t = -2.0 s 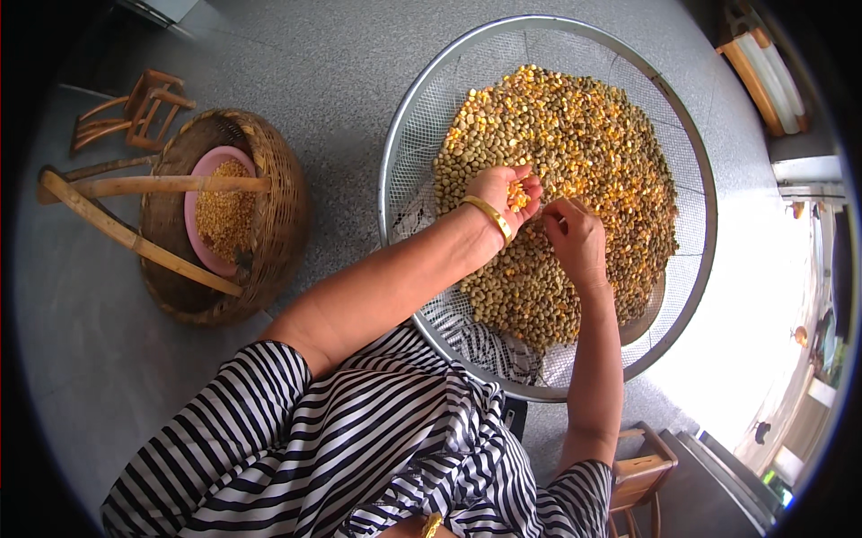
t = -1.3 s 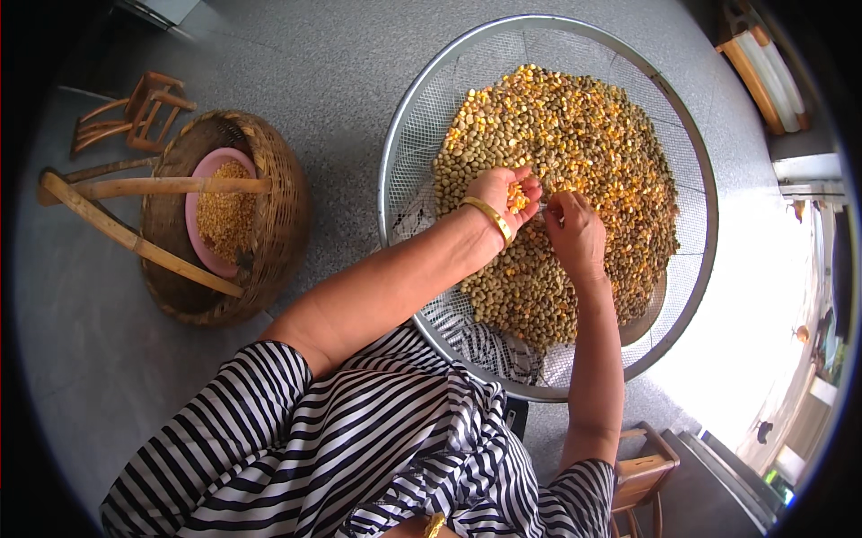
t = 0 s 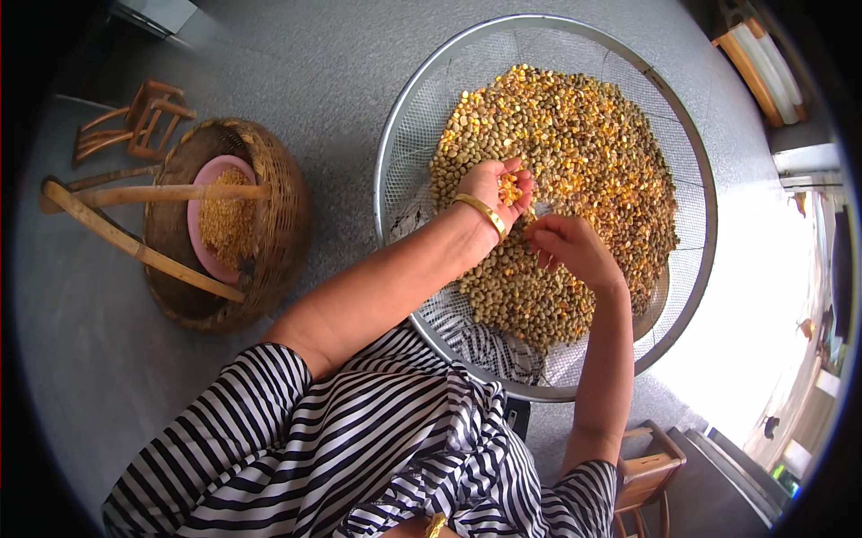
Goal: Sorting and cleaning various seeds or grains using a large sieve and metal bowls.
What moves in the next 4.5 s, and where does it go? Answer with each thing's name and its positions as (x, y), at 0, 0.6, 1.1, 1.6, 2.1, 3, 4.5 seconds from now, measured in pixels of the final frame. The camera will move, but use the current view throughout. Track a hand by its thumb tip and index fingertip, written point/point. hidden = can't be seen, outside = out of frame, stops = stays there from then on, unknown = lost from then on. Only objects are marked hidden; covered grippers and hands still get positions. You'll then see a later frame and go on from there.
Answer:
handful of yellow corn kernels: (509, 190) (514, 199) (514, 201) (518, 203) (503, 194) (505, 194) (521, 211)
left hand: (506, 166)/(518, 164) (512, 166)/(526, 172) (512, 165)/(526, 178) (520, 172)/(532, 180) (502, 167)/(514, 171) (500, 166)/(514, 169) (520, 186)/(536, 190)
right hand: (547, 226)/(540, 224) (601, 207)/(598, 200) (588, 209)/(592, 208) (563, 211)/(566, 207) (554, 218)/(559, 215) (619, 193)/(618, 175) (573, 194)/(576, 189)

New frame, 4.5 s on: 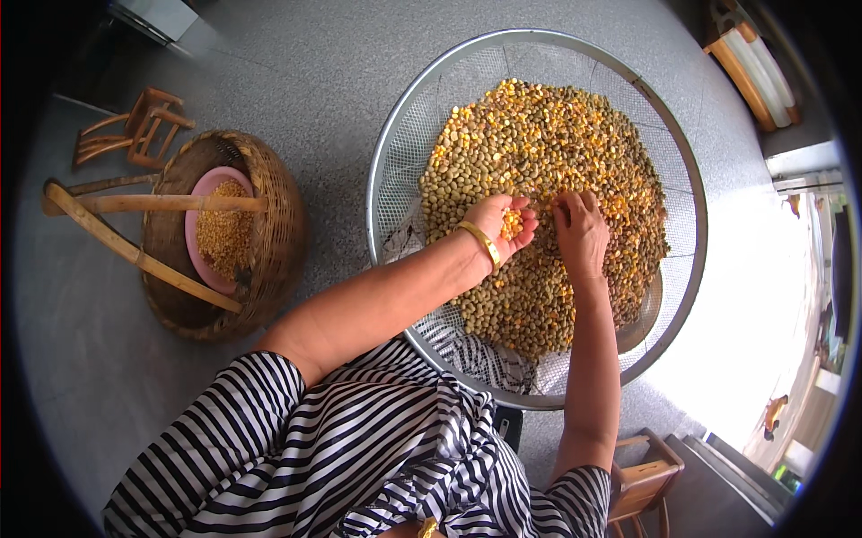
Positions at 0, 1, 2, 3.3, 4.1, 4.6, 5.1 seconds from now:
handful of yellow corn kernels: (510, 223) (501, 210) (500, 211) (508, 213) (504, 209) (500, 208) (496, 201)
left hand: (510, 199)/(525, 202) (496, 179)/(506, 190) (497, 185)/(508, 190) (506, 189)/(520, 192) (502, 187)/(515, 190) (500, 184)/(513, 187) (493, 177)/(506, 178)
right hand: (562, 206)/(565, 201) (556, 208)/(563, 208) (546, 210)/(549, 210) (554, 215)/(553, 213) (549, 221)/(549, 216) (543, 215)/(547, 212) (532, 220)/(539, 219)

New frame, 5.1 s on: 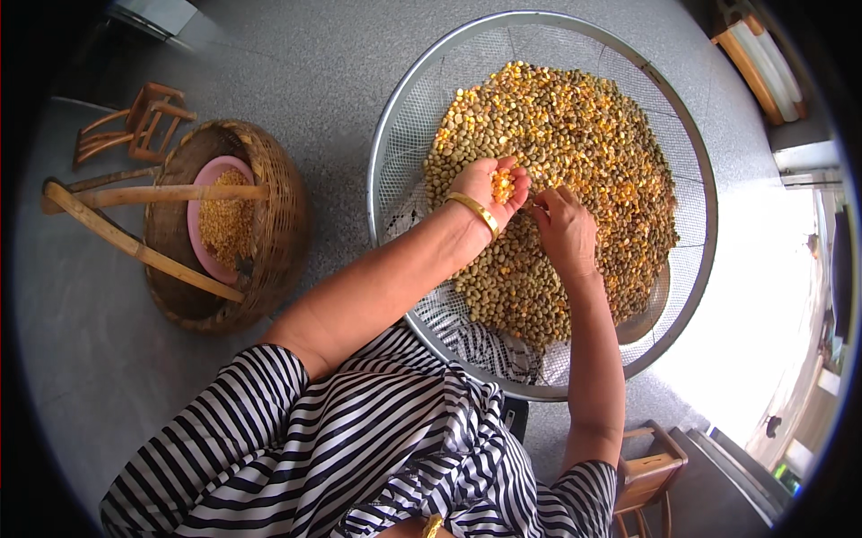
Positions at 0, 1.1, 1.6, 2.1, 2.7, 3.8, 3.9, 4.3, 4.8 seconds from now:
handful of yellow corn kernels: (502, 186) (507, 189) (507, 188) (509, 189) (507, 188) (515, 196) (517, 195) (535, 186) (556, 226)
left hand: (499, 161)/(512, 162) (502, 166)/(518, 168) (502, 166)/(518, 168) (503, 167)/(519, 168) (502, 166)/(518, 167) (511, 172)/(528, 173) (510, 171)/(527, 172) (524, 154)/(554, 162) (560, 192)/(587, 198)
right hand: (540, 205)/(547, 205) (543, 207)/(548, 205) (545, 198)/(550, 193) (553, 194)/(557, 193) (537, 205)/(543, 200) (554, 199)/(560, 198) (549, 193)/(553, 190) (568, 189)/(541, 175) (569, 193)/(550, 171)

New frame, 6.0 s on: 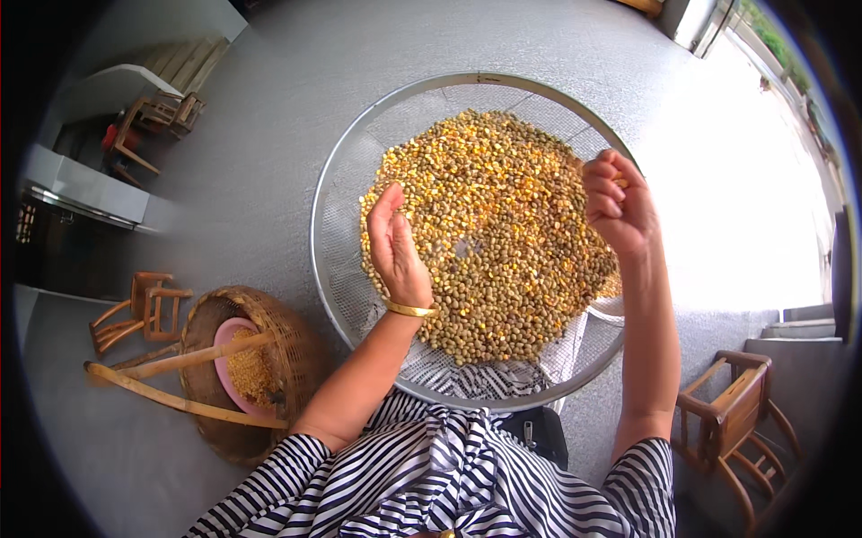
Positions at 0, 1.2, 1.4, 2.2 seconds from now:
left hand: (395, 218)/(394, 190) (398, 230)/(398, 219) (401, 239)/(405, 230) (469, 273)/(478, 266)
right hand: (612, 156)/(615, 164) (701, 236)/(704, 226) (623, 180)/(612, 169) (505, 285)/(490, 258)

